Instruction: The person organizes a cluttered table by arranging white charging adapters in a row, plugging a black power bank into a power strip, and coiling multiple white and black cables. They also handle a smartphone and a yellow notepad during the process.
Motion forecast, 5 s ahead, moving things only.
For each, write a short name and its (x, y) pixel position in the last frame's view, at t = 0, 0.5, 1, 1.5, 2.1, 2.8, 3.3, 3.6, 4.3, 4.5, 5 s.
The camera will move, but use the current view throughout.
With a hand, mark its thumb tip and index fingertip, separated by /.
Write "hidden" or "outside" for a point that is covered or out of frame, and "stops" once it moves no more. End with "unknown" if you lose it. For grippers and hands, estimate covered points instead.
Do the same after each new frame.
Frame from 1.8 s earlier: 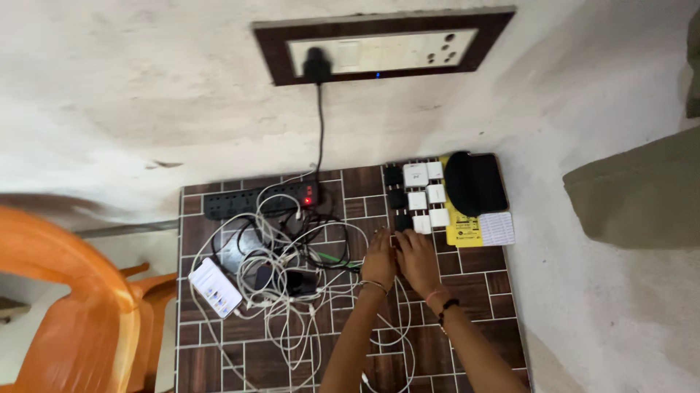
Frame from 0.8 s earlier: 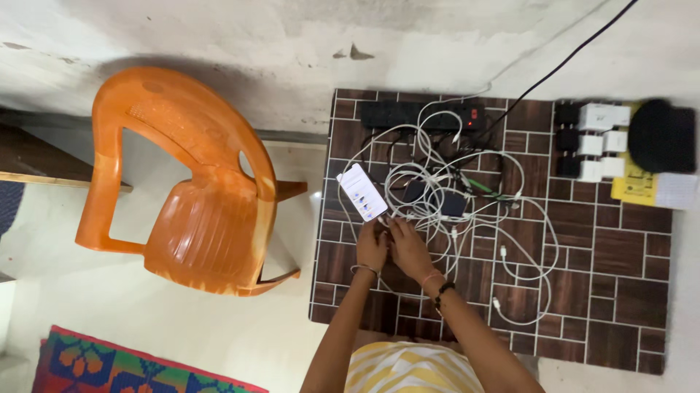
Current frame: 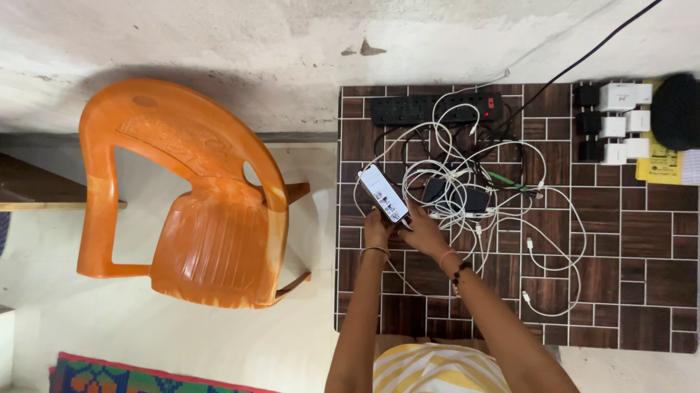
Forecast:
smartphone with white screen: (384, 193) (393, 203) (400, 206) (404, 220) (350, 190) (448, 225) (565, 257) (610, 263) (583, 160) (564, 133) (546, 118)
left hand: (375, 209)/(384, 206) (390, 214)/(395, 212) (396, 226)/(399, 217) (381, 223)/(412, 206) (321, 192)/(357, 169) (416, 209)/(448, 212) (533, 244)/(539, 246) (569, 251)/(576, 258) (557, 195)/(545, 176) (547, 168)/(538, 151) (531, 147)/(519, 138)
right hand: (401, 234)/(407, 197) (423, 235)/(425, 236) (424, 234)/(420, 235) (427, 247)/(424, 251) (422, 265)/(423, 262) (471, 243)/(459, 234) (532, 286)/(568, 264) (580, 289)/(617, 265) (558, 187)/(594, 167) (546, 161)/(572, 148) (532, 145)/(558, 135)

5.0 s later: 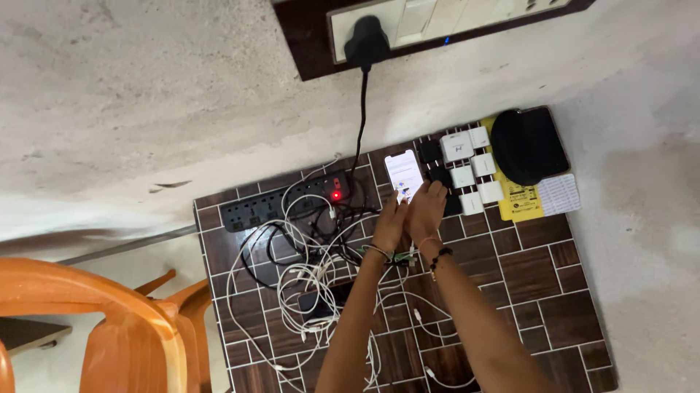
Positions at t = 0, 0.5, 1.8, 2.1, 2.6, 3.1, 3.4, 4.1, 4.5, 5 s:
left hand: (404, 204)/(398, 192) (408, 204)/(399, 189) (405, 203)/(389, 182) (398, 206)/(394, 188) (398, 206)/(393, 192) (400, 224)/(399, 201) (404, 269)/(403, 241) (335, 285)/(330, 255) (282, 245)/(265, 222) (258, 218)/(236, 211)
right hand: (407, 200)/(426, 185) (406, 202)/(422, 178) (434, 211)/(441, 195) (431, 209)/(434, 189) (416, 204)/(429, 180) (429, 227)/(428, 206) (421, 270)/(415, 245) (342, 279)/(335, 257) (301, 226)/(304, 200) (324, 191)/(342, 170)

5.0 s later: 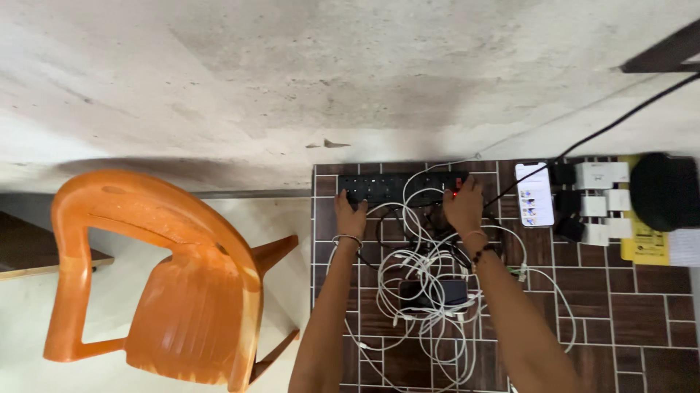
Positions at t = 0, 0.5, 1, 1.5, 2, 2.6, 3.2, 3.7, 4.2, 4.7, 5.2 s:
smartphone in reddish case: (433, 293) (433, 293) (433, 293) (437, 305) (441, 298) (437, 304) (470, 314) (495, 315) (485, 323) (448, 314) (404, 290)
black power strip: (402, 188) (375, 180) (386, 186) stops
tangle of white cables: (427, 290) (427, 290) (426, 296) (414, 313) (412, 319) (405, 322) (414, 331) (408, 322) stops
left hand: (366, 201)/(342, 188) (343, 199)/(320, 183) (398, 286)/(398, 275) (389, 337)/(388, 326) (417, 328)/(422, 313) (413, 343)/(411, 326) (469, 354)/(475, 335) (436, 318)/(425, 313) (483, 336)/(487, 331) (444, 323)/(447, 317) (404, 300)/(406, 292)
right hand: (448, 190)/(471, 174) (425, 189)/(437, 169) (469, 286)/(463, 261) (466, 317)/(467, 306) (483, 345)/(470, 328) (457, 323)/(456, 301) (493, 328)/(496, 319) (518, 339)/(517, 326) (500, 368)/(497, 349) (481, 363)/(479, 363) (475, 348)/(477, 321)

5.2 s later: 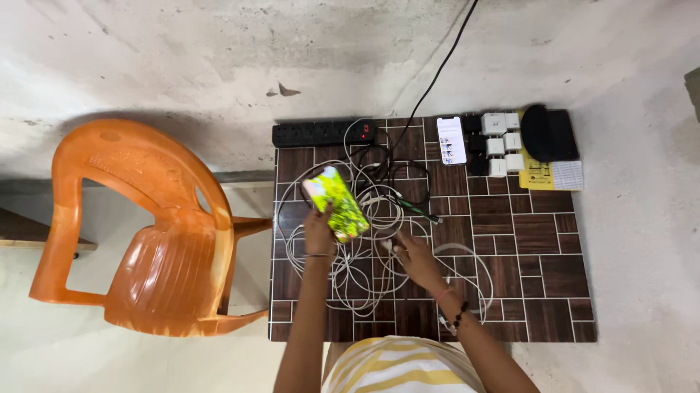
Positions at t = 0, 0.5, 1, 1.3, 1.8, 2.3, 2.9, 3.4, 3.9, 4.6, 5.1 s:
smartphone in reddish case: (335, 203) (407, 182) (429, 144) (427, 125) (426, 122) (428, 120) (424, 127) (422, 132) stops
left hand: (331, 203)/(335, 201) (397, 191)/(402, 192) (421, 172)/(415, 164) (407, 192)/(405, 172) (405, 206)/(406, 199) (406, 188)/(410, 179) (410, 191)/(416, 185) (411, 187)/(416, 184) (415, 186)/(417, 185) (421, 192)/(420, 183) (421, 196)/(418, 189)
right hand: (395, 248)/(397, 229) (399, 222)/(427, 191) (416, 176)/(439, 157) (413, 162)/(438, 151) (410, 159)/(438, 148) (413, 159)/(440, 143) (425, 179)/(430, 163) (426, 183)/(438, 162) (422, 187)/(433, 167) (440, 189)/(450, 176) (438, 192)/(448, 169)

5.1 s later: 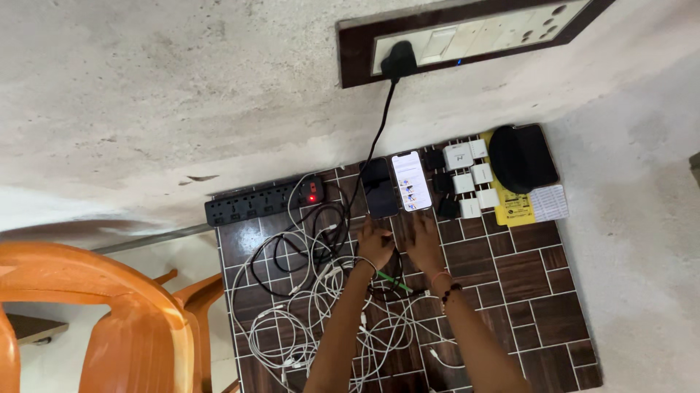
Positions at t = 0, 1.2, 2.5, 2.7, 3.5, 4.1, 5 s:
green pen: (394, 281) (394, 281) (394, 281) (394, 281) (394, 281) (398, 265) (496, 266)
black charging cable: (392, 275) (392, 275) (410, 258) (397, 256) (366, 299) (391, 300) (394, 298)
left hand: (393, 245)/(389, 235) (366, 358)/(362, 338) (366, 289)/(370, 281) (358, 294)/(366, 291) (338, 297)/(339, 288) (364, 323)/(364, 307) (491, 287)/(494, 263)
right hand: (410, 240)/(416, 213) (412, 347)/(405, 334) (458, 269)/(454, 255) (460, 275)/(454, 258) (407, 317)/(400, 310) (419, 275)/(418, 267) (491, 281)/(486, 278)

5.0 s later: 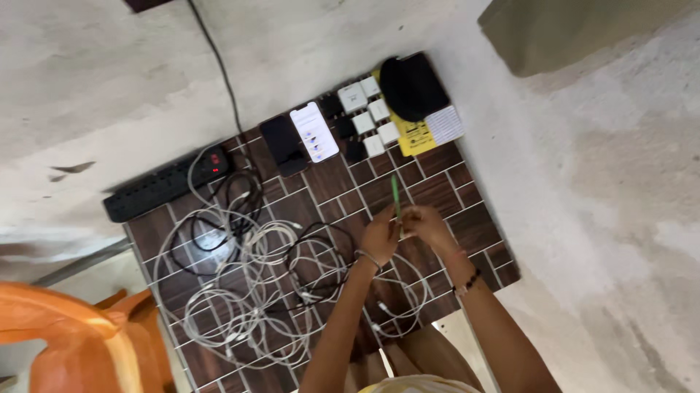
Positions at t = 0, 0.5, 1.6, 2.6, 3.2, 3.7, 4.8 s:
green pen: (397, 204) (435, 156) (433, 123) (414, 128) stops
black charging cable: (319, 260) (319, 260) (319, 260) (319, 260) (330, 268) (310, 279) (272, 295)
left hand: (397, 226)/(396, 202) (430, 188)/(432, 169) (422, 172)/(416, 144) (341, 294)/(331, 268) (302, 320)/(299, 312) (274, 302)/(276, 298) (261, 290)/(273, 297)
right hand: (403, 221)/(398, 219) (431, 170)/(428, 170) (432, 134)/(429, 135) (343, 289)/(333, 269) (347, 306)/(339, 301) (327, 281)/(320, 271) (252, 311)/(256, 303)

